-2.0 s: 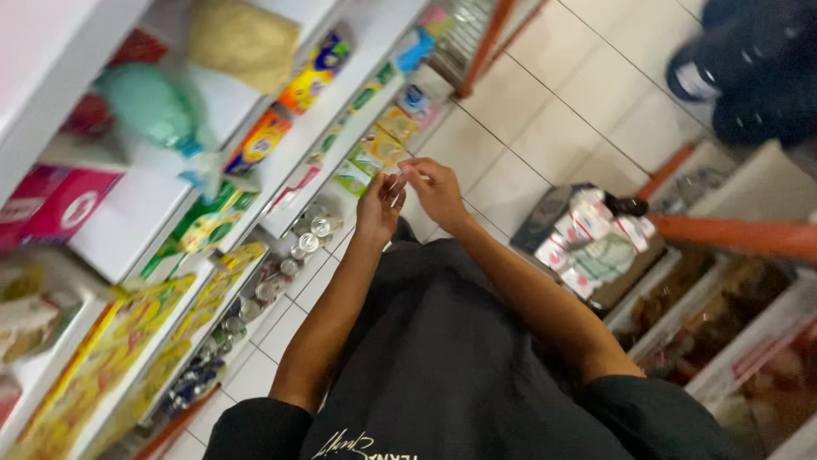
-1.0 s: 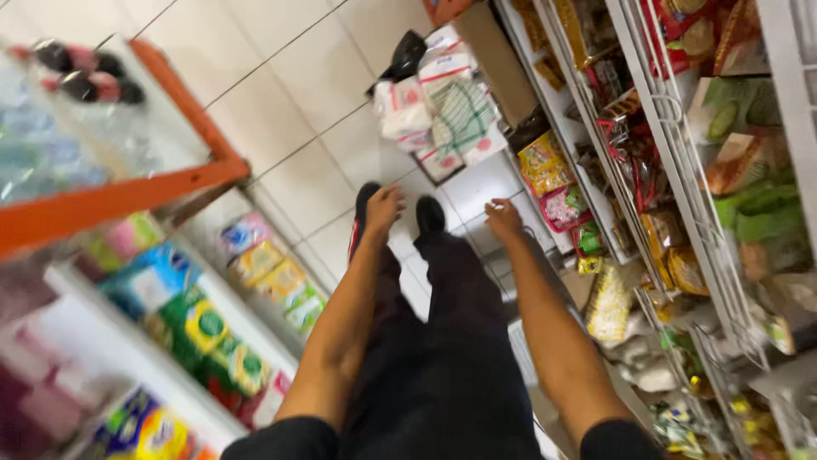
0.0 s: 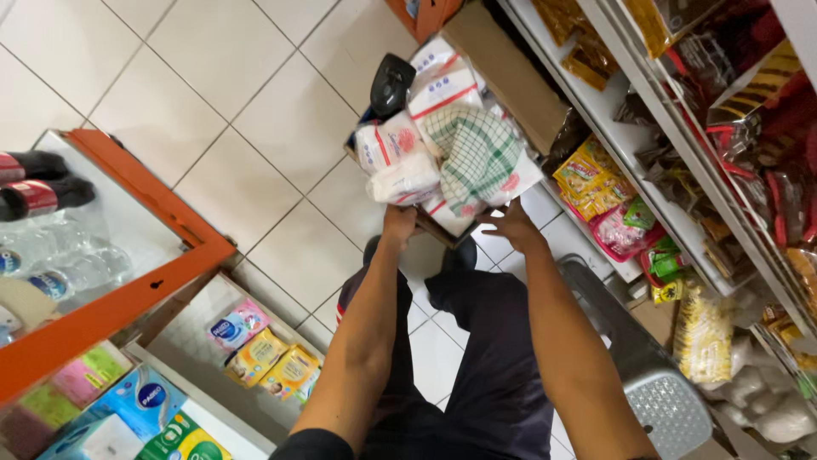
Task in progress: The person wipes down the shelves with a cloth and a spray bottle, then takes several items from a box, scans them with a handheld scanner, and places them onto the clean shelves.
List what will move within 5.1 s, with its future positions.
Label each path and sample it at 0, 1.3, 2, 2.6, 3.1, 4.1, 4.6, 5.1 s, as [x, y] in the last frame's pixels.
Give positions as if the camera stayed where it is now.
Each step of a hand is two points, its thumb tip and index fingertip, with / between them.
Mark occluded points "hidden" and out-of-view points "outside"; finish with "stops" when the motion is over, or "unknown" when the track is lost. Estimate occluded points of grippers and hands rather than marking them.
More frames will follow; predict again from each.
open cardboard box: [457, 134] [553, 255] [625, 345] [613, 426] [620, 441] outside stops
green checkered cloth: [474, 153] [474, 153] [474, 153] [474, 153] [474, 153] outside [514, 372] [525, 375]
white Selection cotton pack: [403, 180] [403, 180] [403, 180] [403, 180] [403, 180] [488, 334] [487, 331] [482, 339]
left hand: [413, 205]/[407, 189] [428, 277]/[434, 259] [475, 294]/[483, 287] [485, 343]/[490, 340] [493, 357]/[509, 335] [582, 380]/[588, 363] [588, 387]/[578, 381] [581, 393]/[572, 382]
right hand: [479, 215]/[502, 181] [488, 313]/[488, 305] [494, 372]/[496, 365] [483, 425]/[485, 419] [482, 420]/[476, 417] outside [560, 399]/[585, 426] [559, 395]/[575, 417]

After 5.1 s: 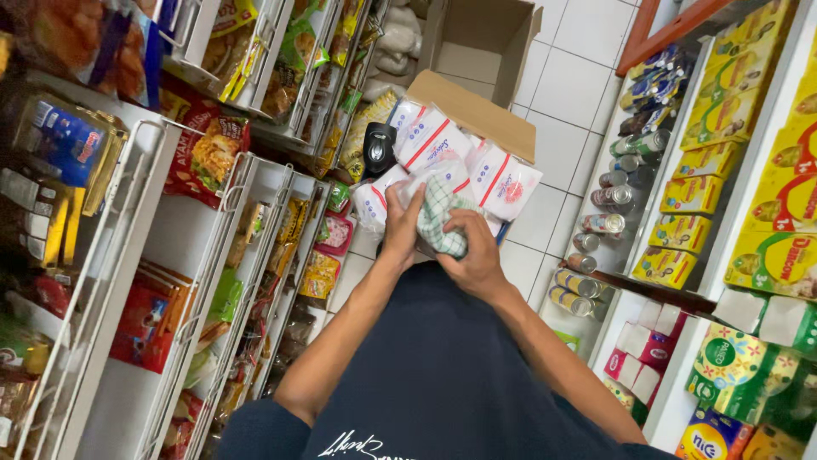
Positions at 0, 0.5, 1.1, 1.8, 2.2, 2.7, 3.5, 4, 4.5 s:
green checkered cloth: [440, 215] [541, 213] [489, 173] [526, 161] [451, 189] [463, 148] [479, 188] stops
black handheld barcode scanner: [378, 147] [378, 147] [378, 147] [378, 147] [378, 147] [378, 147] [416, 132] [415, 136] [526, 147]
white Selection cotton pack: [428, 198] [451, 219] [442, 204] [448, 220] [438, 230] [415, 203] [382, 191] [378, 196] [387, 184]
left hand: [420, 189]/[413, 177] [412, 195]/[423, 184] [436, 203]/[439, 171] [452, 236]/[443, 187] [439, 232]/[442, 196] [397, 210]/[406, 190] [360, 200]/[360, 184] [356, 202]/[360, 186] [378, 203]/[373, 178]
right hand: [443, 248]/[454, 223] [551, 216]/[559, 182] [469, 216]/[487, 174] [496, 201]/[512, 200] [470, 205]/[464, 169] [477, 223]/[468, 189] [419, 163]/[433, 117] [419, 161]/[425, 102] [557, 149]/[548, 107]

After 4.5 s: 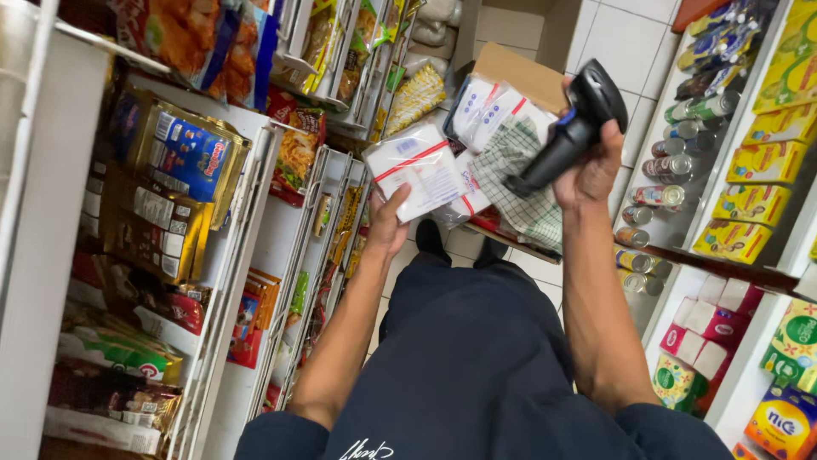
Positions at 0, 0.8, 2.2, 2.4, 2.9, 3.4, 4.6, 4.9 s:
black handheld barcode scanner: [577, 121] [543, 170] [624, 228] [687, 277] [758, 424] outside outside outside
white Selection cotton pack: [414, 170] [454, 186] [530, 233] [569, 252] [633, 317] [676, 416] outside outside
left hand: [406, 188]/[400, 163] [432, 171]/[429, 159] [504, 269]/[543, 262] [524, 313]/[559, 263] [592, 337]/[634, 319] [668, 421]/[699, 365] outside outside
right hand: [598, 128]/[586, 84] [502, 190]/[522, 164] [586, 232]/[573, 223] [601, 272]/[611, 259] [643, 369]/[665, 360] outside outside outside

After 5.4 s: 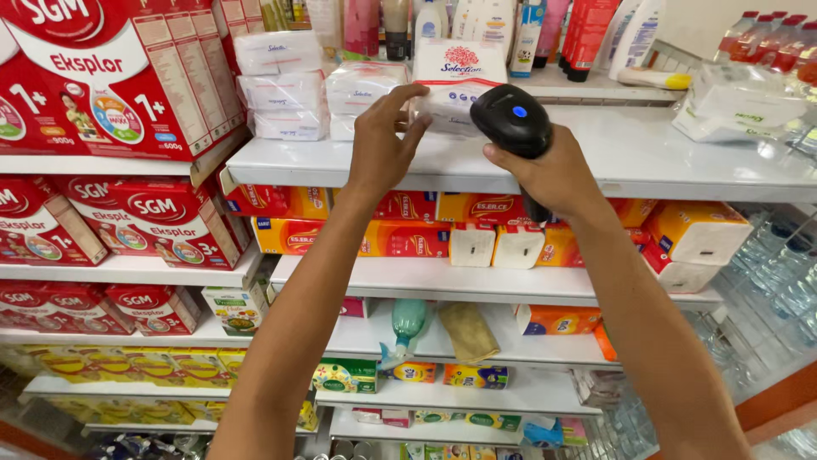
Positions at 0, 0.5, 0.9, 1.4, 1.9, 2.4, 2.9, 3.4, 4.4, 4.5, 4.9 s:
black handheld barcode scanner: [513, 124] [483, 112] [487, 118] [482, 123] [486, 127] [424, 220] outside outside outside outside outside
left hand: [430, 119]/[424, 89] [424, 86]/[421, 72] [439, 126]/[426, 121] [439, 119]/[429, 123] [442, 119]/[430, 125] [388, 239]/[386, 220] outside outside outside outside outside
right hand: [488, 157]/[500, 146] [489, 143]/[492, 116] [487, 145]/[496, 109] [485, 148]/[489, 121] [494, 151]/[494, 126] [441, 238]/[438, 205] outside outside outside outside outside

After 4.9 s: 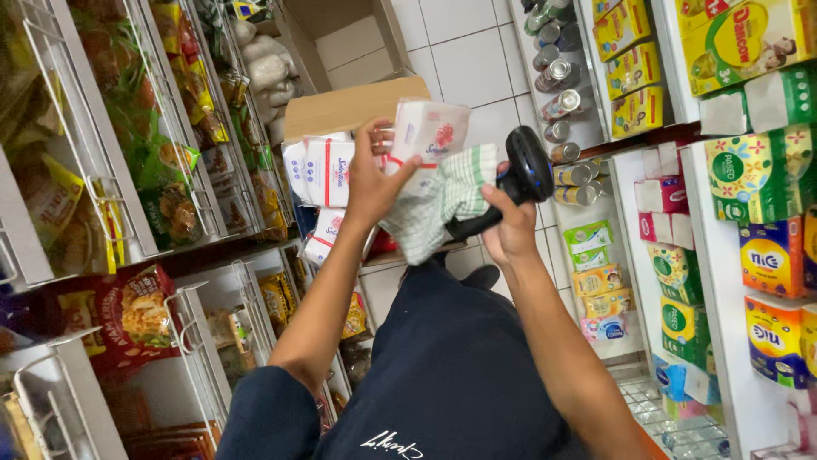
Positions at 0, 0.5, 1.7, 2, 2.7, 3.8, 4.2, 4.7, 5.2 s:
green checkered cloth: [440, 198] [474, 205] [455, 189] [421, 204] [378, 200] stops
black handheld barcode scanner: [523, 170] [533, 147] [440, 202] [454, 188] [566, 173] [521, 238] [517, 241] [646, 258] [815, 361]
white Selection cotton pack: [428, 143] [450, 168] [388, 184] [338, 177] [487, 182] [541, 145] [547, 150] [670, 214] outside
left hand: [412, 162]/[385, 134] [438, 206]/[422, 170] [386, 178]/[411, 161] [339, 178]/[369, 165] [418, 183]/[425, 147] [505, 196]/[517, 144] [508, 201]/[524, 149] [584, 263]/[617, 177] [726, 307]/[810, 287]
right hand: [482, 196]/[495, 175] [481, 175]/[500, 157] [425, 239]/[431, 211] [427, 206]/[433, 195] [516, 187]/[533, 169] [490, 248]/[493, 253] [488, 251]/[489, 259] [585, 238]/[613, 238] [782, 345]/[794, 325]

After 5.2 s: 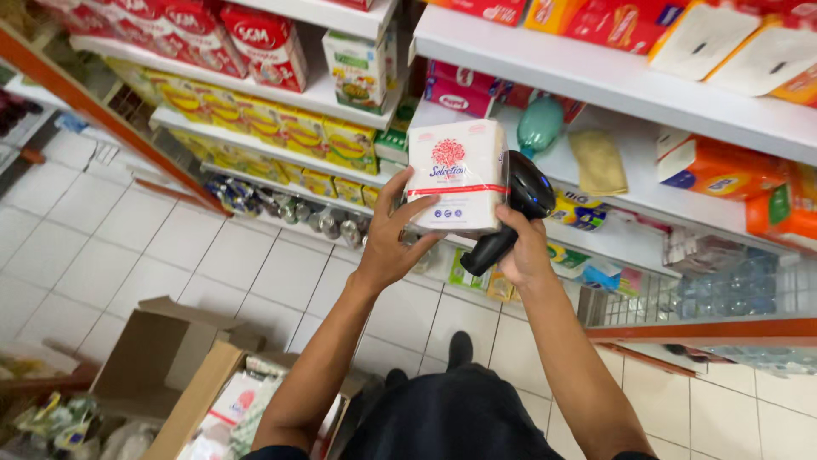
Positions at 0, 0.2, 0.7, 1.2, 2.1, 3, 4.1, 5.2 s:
green checkered cloth: [255, 415] hidden hidden hidden hidden hidden [277, 439] [281, 442]
black handheld barcode scanner: [523, 194] [624, 149] outside outside outside outside [296, 385] [273, 377]
white Selection cotton pack: [456, 175] [548, 109] outside outside outside outside hidden hidden
left hand: [442, 238]/[436, 196] [504, 183]/[511, 142] outside outside outside outside [244, 444]/[212, 446] [257, 424]/[215, 420]
right hand: [501, 209]/[499, 189] [587, 163]/[605, 139] outside outside outside outside [289, 405]/[285, 397] [281, 410]/[263, 383]

